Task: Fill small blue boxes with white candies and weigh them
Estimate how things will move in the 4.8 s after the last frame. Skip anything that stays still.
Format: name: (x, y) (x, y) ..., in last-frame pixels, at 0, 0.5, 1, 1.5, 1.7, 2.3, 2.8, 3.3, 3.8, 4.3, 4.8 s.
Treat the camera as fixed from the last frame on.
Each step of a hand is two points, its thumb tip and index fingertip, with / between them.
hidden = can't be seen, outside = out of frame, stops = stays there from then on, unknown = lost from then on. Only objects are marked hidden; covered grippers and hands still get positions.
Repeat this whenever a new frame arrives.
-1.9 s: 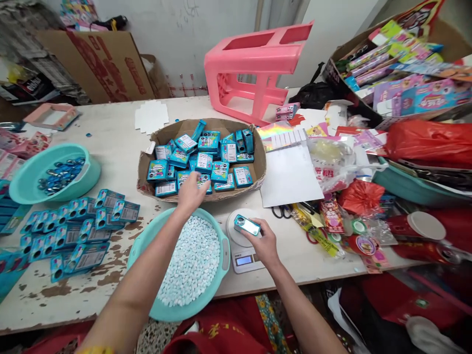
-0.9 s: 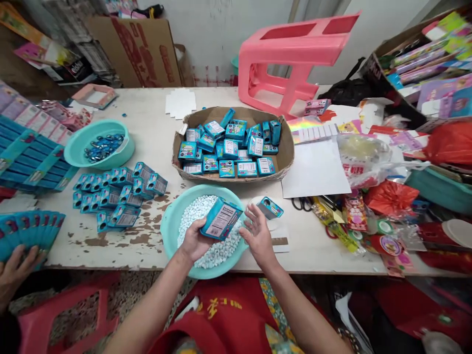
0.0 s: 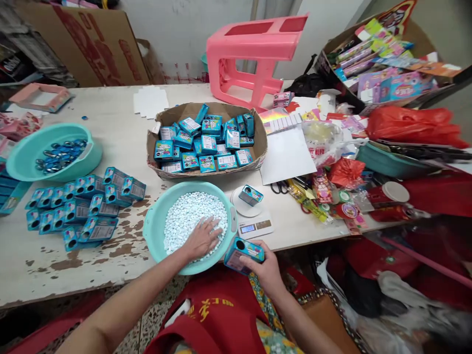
small blue candy box: (244, 255) (222, 240) (201, 231) (203, 225) (204, 228) (202, 224) (207, 223) (203, 216) (230, 220) (207, 225) (200, 227)
left hand: (220, 240)/(223, 232) (200, 209)/(199, 212) (173, 208)/(177, 215) (173, 201)/(178, 208) (178, 200)/(181, 205) (178, 200)/(184, 208) (185, 204)/(191, 209) (178, 201)/(185, 199) (219, 220)/(218, 216) (181, 210)/(184, 214) (173, 204)/(178, 213)
right hand: (242, 256)/(248, 246) (217, 247)/(225, 234) (188, 239)/(195, 227) (190, 235)/(196, 222) (193, 234)/(199, 221) (194, 231)/(198, 219) (198, 229)/(202, 217) (196, 223)/(203, 211) (225, 226)/(232, 214) (202, 231)/(206, 221) (195, 236)/(197, 227)

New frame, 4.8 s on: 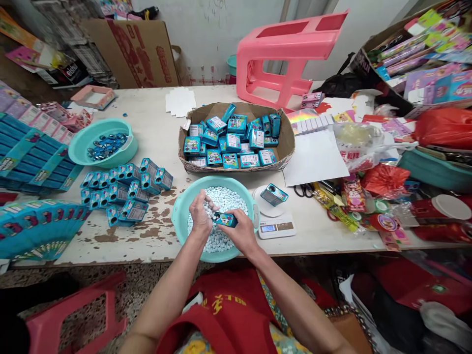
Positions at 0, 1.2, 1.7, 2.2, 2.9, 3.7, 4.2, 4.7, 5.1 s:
small blue candy box: (274, 195) (274, 195) (274, 195) (274, 195) (241, 204) (269, 198) (274, 194) stops
small blue candy box: (224, 219) (232, 218) (309, 227) (321, 223) stops
small blue candy box: hidden hidden hidden hidden hidden (231, 162) (231, 162) (243, 175) (257, 189)
left hand: (205, 193)/(208, 202) (217, 185)/(218, 203) (213, 202)/(213, 206) (224, 200)/(223, 203) (219, 170)/(224, 189) (223, 151)/(219, 153) unknown
right hand: (222, 226)/(224, 217) (231, 219)/(234, 211) (317, 228)/(326, 222) (326, 222)/(343, 221) (239, 207)/(242, 196) (272, 196)/(275, 190) (290, 190)/(302, 180) (295, 195)/(296, 189) (266, 191)/(274, 178)

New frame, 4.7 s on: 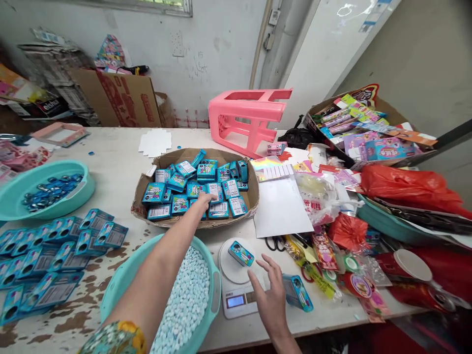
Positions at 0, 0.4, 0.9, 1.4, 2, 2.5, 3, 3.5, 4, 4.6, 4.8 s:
small blue candy box: (207, 232) (217, 256) (185, 324) (187, 304) (177, 297) (176, 299) (178, 299) (211, 304) (182, 297) (176, 300) (177, 299)
right hand: (253, 274)/(255, 263) (215, 278)/(227, 253) outside/(183, 328) (166, 331)/(178, 312) (153, 328)/(161, 307) (156, 325)/(165, 304) (157, 323)/(167, 302) (181, 339)/(199, 308) (167, 317)/(174, 300) (154, 326)/(163, 307) (156, 325)/(165, 305)

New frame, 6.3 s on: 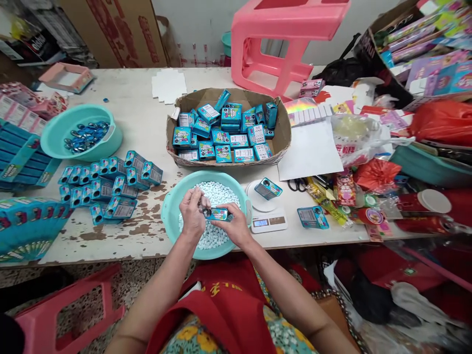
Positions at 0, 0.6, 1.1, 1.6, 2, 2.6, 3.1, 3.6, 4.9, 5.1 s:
small blue candy box: (268, 189) (268, 189) (271, 186) (273, 200) (236, 208) (231, 209) (272, 193) (272, 194) (133, 218) (131, 220)
small blue candy box: (218, 214) (262, 253) (305, 236) (306, 231) (306, 231) (306, 231) (306, 231) (305, 229) (270, 198) (268, 196)
left hand: (201, 188)/(203, 196) (218, 199)/(219, 198) (266, 191)/(274, 176) (272, 204)/(271, 191) (212, 184)/(223, 190) (211, 193)/(213, 194) (215, 199)/(213, 197) (226, 191)/(224, 193) (139, 217)/(124, 213) (133, 206)/(116, 202)
right hand: (212, 219)/(217, 208) (266, 260)/(269, 243) (311, 235)/(319, 237) (283, 217)/(301, 204) (235, 215)/(239, 204) (230, 218)/(234, 206) (270, 198)/(275, 192) (325, 229)/(330, 224) (273, 202)/(279, 196) (282, 207)/(291, 198)

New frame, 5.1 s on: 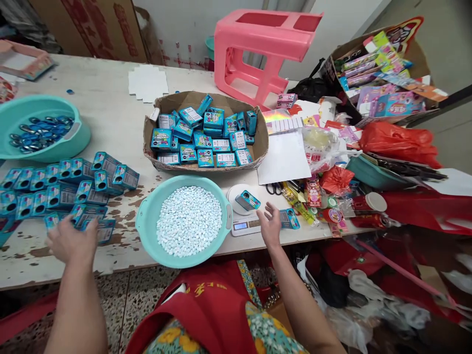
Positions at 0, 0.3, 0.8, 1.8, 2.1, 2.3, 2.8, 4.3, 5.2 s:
small blue candy box: (247, 201) (247, 201) (247, 201) (215, 208) (219, 205) (246, 201) (252, 198) (219, 201) (228, 197)
left hand: (101, 216)/(77, 212) (181, 183)/(180, 182) (201, 206)/(201, 212) (189, 177)/(197, 190) (193, 172)/(196, 185) (200, 189)/(196, 190) (217, 179)/(215, 175) (202, 189)/(208, 190) (207, 184)/(209, 189)
right hand: (259, 211)/(267, 203) (279, 221)/(280, 217) (258, 215)/(266, 206) (211, 213)/(215, 202) (217, 212)/(222, 201) (245, 206)/(250, 198) (265, 205)/(273, 197) (224, 208)/(219, 198) (233, 203)/(236, 192)

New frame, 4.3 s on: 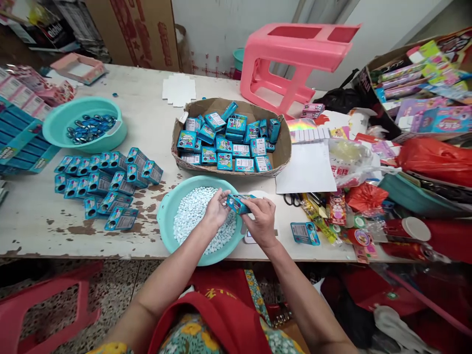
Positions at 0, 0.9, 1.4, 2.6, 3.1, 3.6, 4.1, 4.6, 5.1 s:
small blue candy box: (305, 233) (305, 233) (305, 233) (311, 231) (311, 234) (275, 208) (273, 206) stops
small blue candy box: (240, 204) (249, 201) (267, 204) (271, 202) (273, 200) (145, 188) (141, 192) stops
left hand: (222, 190)/(228, 192) (228, 186)/(229, 191) (219, 188)/(220, 187) (225, 214)/(221, 219) (274, 204)/(272, 202) (149, 193)/(140, 199) (183, 194)/(178, 200) (227, 199)/(224, 203) (225, 222)/(218, 226)
right hand: (243, 212)/(240, 201) (254, 208)/(258, 197) (269, 210)/(277, 201) (315, 243)/(330, 242) (316, 238)/(319, 237) (278, 211)/(281, 207) (297, 228)/(297, 224) (284, 215)/(291, 206) (275, 206)/(279, 200)

